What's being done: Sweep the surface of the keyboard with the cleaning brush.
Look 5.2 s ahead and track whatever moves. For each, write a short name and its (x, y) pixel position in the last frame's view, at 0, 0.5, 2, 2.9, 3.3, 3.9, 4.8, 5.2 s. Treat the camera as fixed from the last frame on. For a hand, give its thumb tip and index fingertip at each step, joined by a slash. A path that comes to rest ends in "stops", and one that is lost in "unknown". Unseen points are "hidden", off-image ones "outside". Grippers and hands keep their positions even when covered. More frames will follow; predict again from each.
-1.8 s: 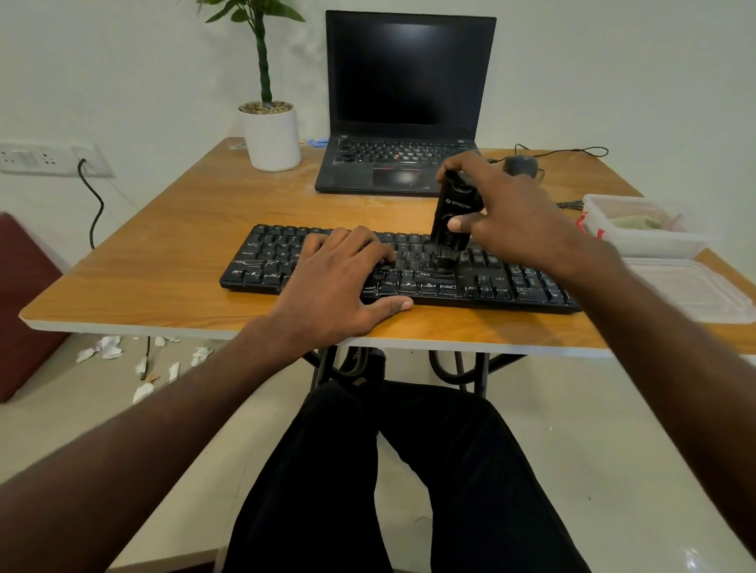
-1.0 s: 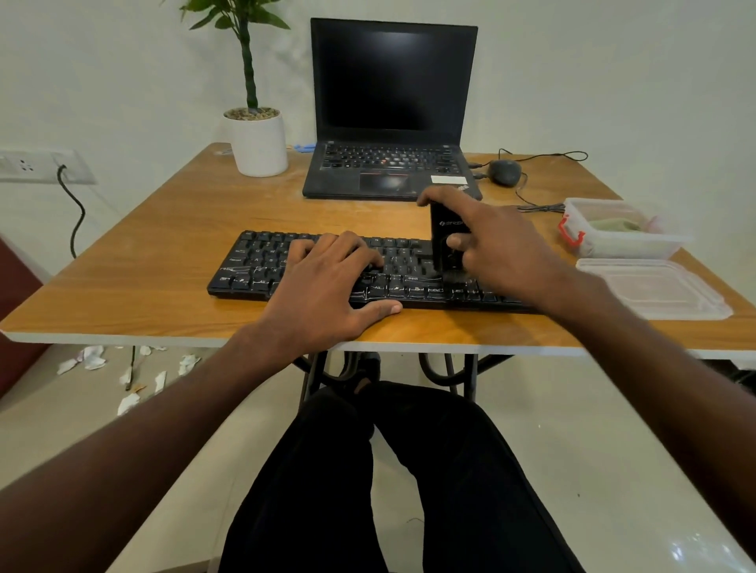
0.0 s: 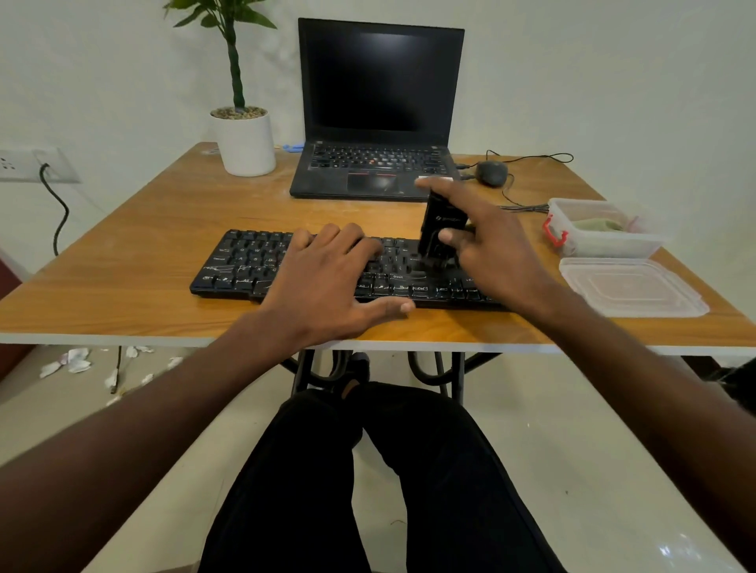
black cleaning brush: (441, 227) (458, 238) (542, 220) (540, 228) (560, 241) (521, 234) (451, 230) (543, 224)
left hand: (412, 297)/(377, 250) (430, 290)/(394, 254) stops
right hand: (448, 232)/(429, 170) (466, 249)/(443, 193) (550, 247)/(538, 178) (550, 245)/(530, 187) (574, 248)/(546, 201) (532, 248)/(510, 194) (462, 241)/(451, 178) (543, 241)/(530, 177)

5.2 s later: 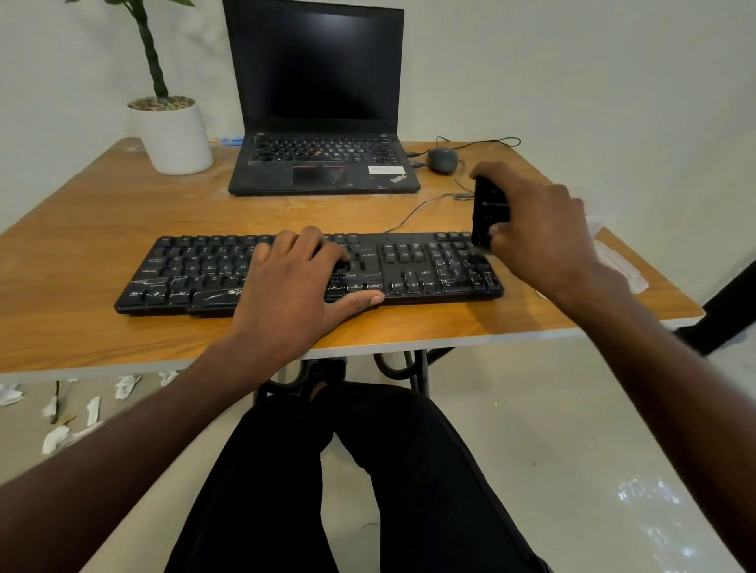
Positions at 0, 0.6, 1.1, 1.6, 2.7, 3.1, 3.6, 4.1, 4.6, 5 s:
black cleaning brush: (489, 213) (454, 226) (470, 231) (465, 233) (487, 223) (492, 226) (495, 222) (503, 243) (516, 236) (507, 245)
right hand: (491, 229)/(473, 165) (466, 242)/(434, 189) (482, 240)/(448, 187) (479, 240)/(448, 187) (501, 233)/(471, 179) (505, 238)/(474, 187) (502, 239)/(481, 190) (516, 252)/(483, 204) (519, 249)/(489, 198) (510, 256)/(497, 209)

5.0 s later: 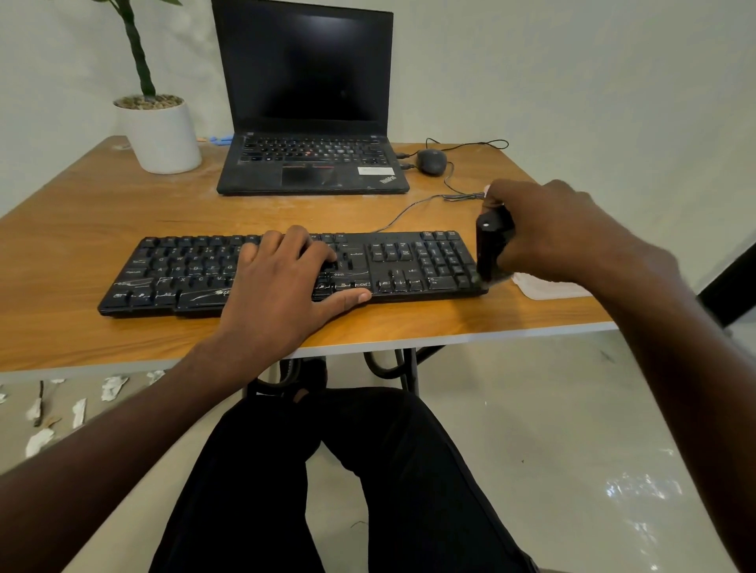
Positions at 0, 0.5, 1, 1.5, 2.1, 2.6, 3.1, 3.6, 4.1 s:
black cleaning brush: (493, 246) (464, 233) (438, 225) (459, 233) (449, 223) (477, 221) (428, 221) (301, 214) (131, 206)
left hand: (363, 290)/(329, 258) (363, 290)/(328, 257) (363, 291)/(327, 259) (363, 290)/(328, 257) (363, 290)/(328, 258) (364, 289)/(328, 259) (359, 280)/(325, 257) (132, 320)/(130, 232) (159, 316)/(135, 225)
right hand: (496, 256)/(483, 211) (463, 249)/(449, 206) (431, 252)/(433, 204) (437, 245)/(463, 197) (437, 237)/(446, 181) (480, 235)/(465, 196) (421, 234)/(420, 174) (290, 211)/(292, 152) (119, 202)/(87, 145)

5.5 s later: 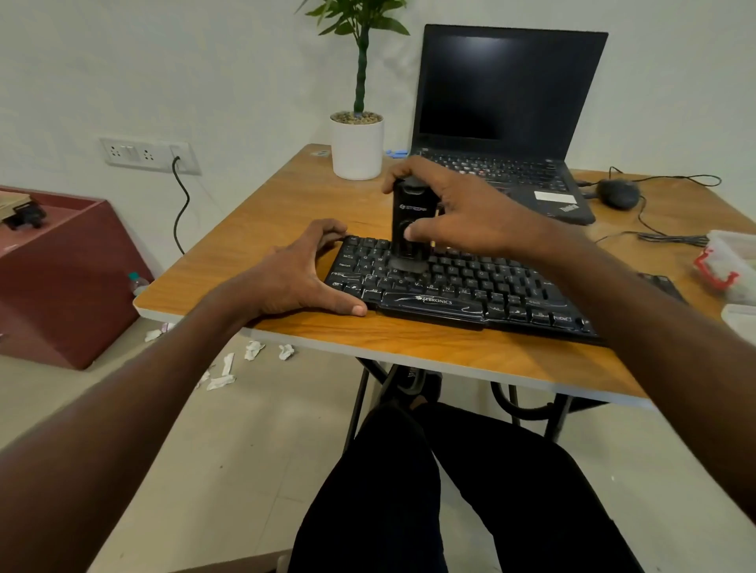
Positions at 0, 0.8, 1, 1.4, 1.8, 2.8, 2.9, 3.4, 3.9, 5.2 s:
black cleaning brush: (412, 222) (549, 252) (510, 236) (563, 254) (440, 235) (346, 238) (367, 240) (394, 232) (424, 245) (366, 227)
right hand: (412, 235)/(389, 194) (531, 253)/(508, 224) (515, 246)/(493, 203) (561, 263)/(543, 219) (439, 247)/(417, 205) (346, 253)/(316, 209) (359, 244)/(329, 205) (386, 240)/(372, 200) (411, 251)/(381, 215) (365, 241)/(345, 194)

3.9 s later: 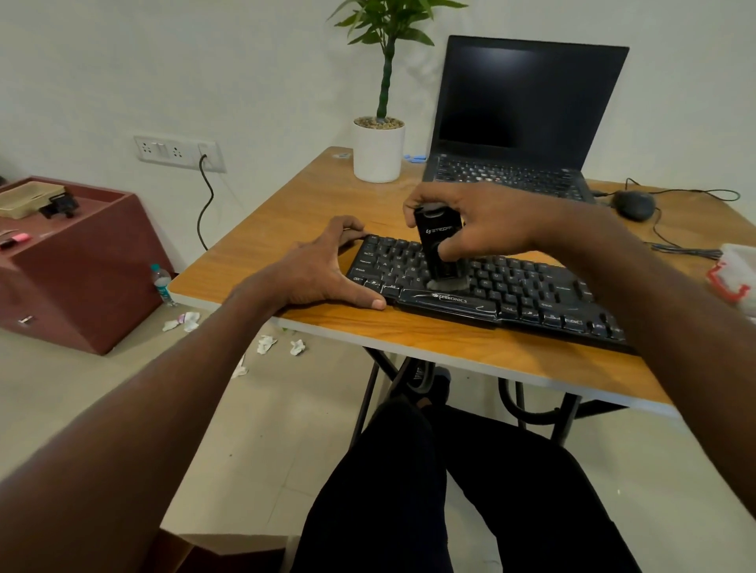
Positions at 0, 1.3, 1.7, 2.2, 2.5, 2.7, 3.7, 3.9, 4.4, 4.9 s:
black cleaning brush: (442, 245) (388, 226) (450, 244) (514, 263) (515, 258) (502, 252) (577, 256) (612, 275) (623, 277) (668, 281)
left hand: (386, 303)/(368, 229) (386, 303)/(368, 225) (384, 308)/(369, 228) (421, 321)/(405, 222) (423, 319)/(403, 227) stops
right hand: (429, 250)/(402, 215) (386, 238)/(370, 194) (444, 251)/(423, 214) (501, 265)/(483, 230) (499, 262)/(485, 226) (500, 263)/(493, 219) (568, 270)/(559, 226) (590, 278)/(579, 237) (621, 287)/(606, 245) (651, 299)/(647, 250)

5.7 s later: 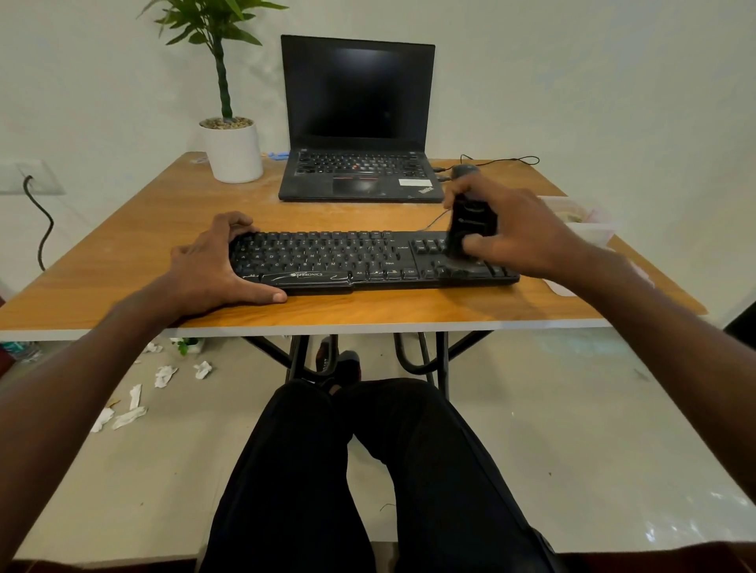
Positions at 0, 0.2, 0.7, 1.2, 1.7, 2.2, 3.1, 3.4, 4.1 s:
black cleaning brush: (468, 232) (464, 231) (438, 225) (250, 222) (189, 233) (226, 229) (227, 235) (258, 229) (261, 243)
left hand: (282, 294)/(253, 223) (282, 293)/(254, 225) (278, 298)/(257, 223) (228, 305)/(225, 225) (235, 301)/(231, 236) (232, 302)/(224, 225) stops
right hand: (460, 242)/(449, 204) (451, 238)/(447, 199) (430, 233)/(417, 192) (244, 221)/(226, 174) (196, 248)/(150, 211) (222, 237)/(186, 197) (233, 242)/(198, 206) (254, 234)/(223, 197) (273, 256)/(234, 218)

